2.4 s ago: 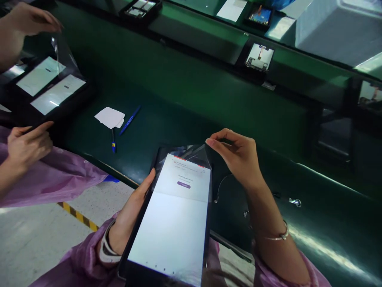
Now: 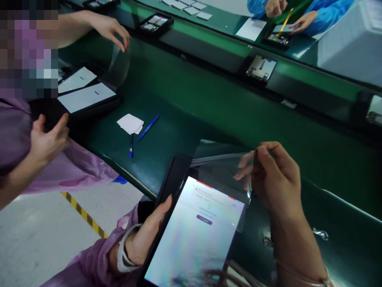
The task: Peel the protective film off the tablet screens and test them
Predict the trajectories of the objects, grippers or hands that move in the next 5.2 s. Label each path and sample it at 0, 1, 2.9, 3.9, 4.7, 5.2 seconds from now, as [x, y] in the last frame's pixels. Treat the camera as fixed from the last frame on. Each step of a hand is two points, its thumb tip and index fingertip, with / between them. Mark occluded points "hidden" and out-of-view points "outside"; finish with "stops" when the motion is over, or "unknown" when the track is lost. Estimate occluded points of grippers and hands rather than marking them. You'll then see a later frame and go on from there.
black tablet with lit screen: [195, 234] [193, 238] [201, 245] [191, 246] [192, 250] [195, 255]
clear protective film: [220, 174] [228, 175] [236, 172] [232, 171] [237, 174] [234, 177]
left hand: [172, 198]/[204, 212] [173, 199]/[198, 204] [171, 216]/[179, 212] [172, 203]/[172, 200] [175, 209]/[173, 201] [176, 211]/[182, 211]
right hand: [256, 147]/[259, 151] [271, 145]/[274, 150] [274, 148]/[278, 153] [291, 136]/[290, 145] [296, 136]/[290, 145] [295, 138]/[288, 146]

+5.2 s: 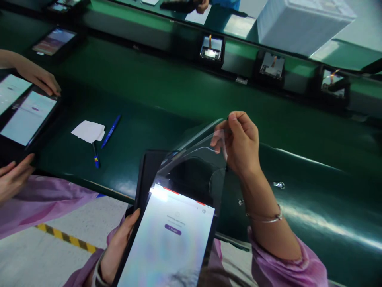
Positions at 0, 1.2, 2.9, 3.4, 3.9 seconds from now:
black tablet with lit screen: [167, 246] [168, 242] hidden hidden [157, 240]
right hand: [230, 112]/[229, 121] [231, 117]/[232, 124] [226, 118]/[226, 127] stops

